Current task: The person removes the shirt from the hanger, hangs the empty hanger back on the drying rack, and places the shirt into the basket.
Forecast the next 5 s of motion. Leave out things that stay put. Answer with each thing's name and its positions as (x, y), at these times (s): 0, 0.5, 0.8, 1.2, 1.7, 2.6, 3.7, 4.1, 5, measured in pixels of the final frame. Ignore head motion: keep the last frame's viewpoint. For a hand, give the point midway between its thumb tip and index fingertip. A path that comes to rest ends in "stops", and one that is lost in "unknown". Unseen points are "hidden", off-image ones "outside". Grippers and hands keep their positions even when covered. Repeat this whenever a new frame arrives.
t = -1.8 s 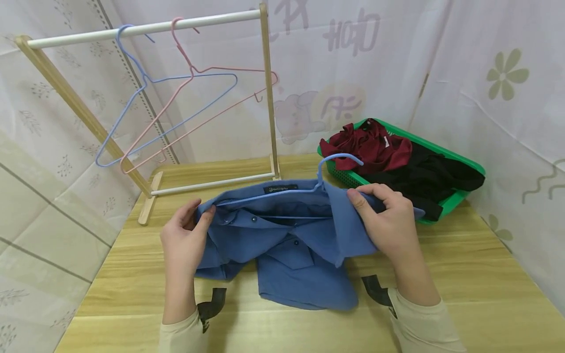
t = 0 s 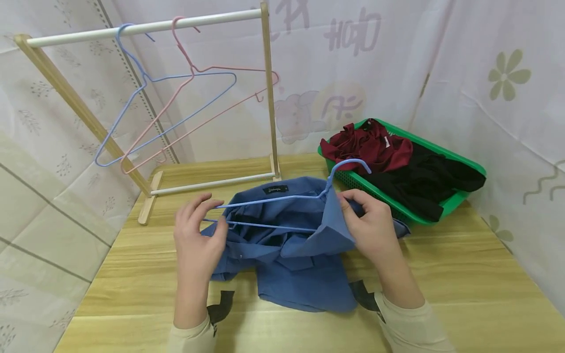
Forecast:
blue wire hanger: (313, 209) (298, 217) (293, 215) (285, 206) (276, 206) (255, 208) (222, 208) (201, 210) (194, 200)
left hand: (232, 211) (290, 212) (302, 206) (293, 194) (284, 197) (257, 192) (214, 196) (191, 200) (176, 195)
right hand: (348, 199) (329, 205) (323, 202) (318, 192) (317, 196) (333, 198) (346, 198) (353, 194) (345, 199)

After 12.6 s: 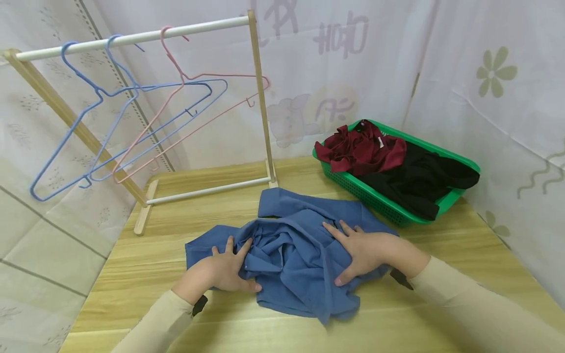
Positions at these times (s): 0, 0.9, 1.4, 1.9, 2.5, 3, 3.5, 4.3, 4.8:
blue collared shirt: (296, 253) (298, 257) (305, 252) (303, 250) (311, 256) (306, 251) (292, 248) stops
left hand: (265, 261) (298, 255) (324, 249) (310, 266) (315, 293) (307, 275) (279, 246) (283, 232) (283, 238)
right hand: (339, 250) (318, 266) (316, 269) (333, 258) (314, 200) (307, 205) unknown

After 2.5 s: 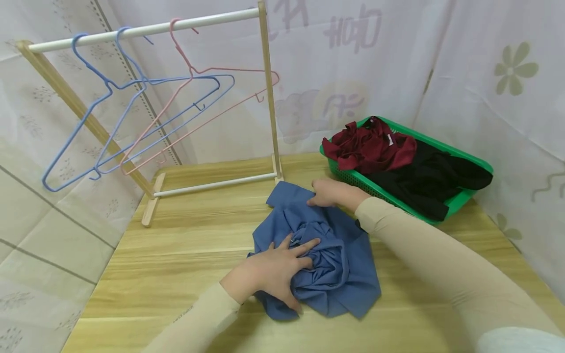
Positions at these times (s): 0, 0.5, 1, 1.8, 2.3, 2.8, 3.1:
blue collared shirt: (316, 253) (311, 249) (297, 245) (298, 244) (298, 246) (299, 248) (305, 241)
left hand: (319, 290) (311, 272) (284, 242) (288, 229) (288, 235) (297, 230) (303, 219)

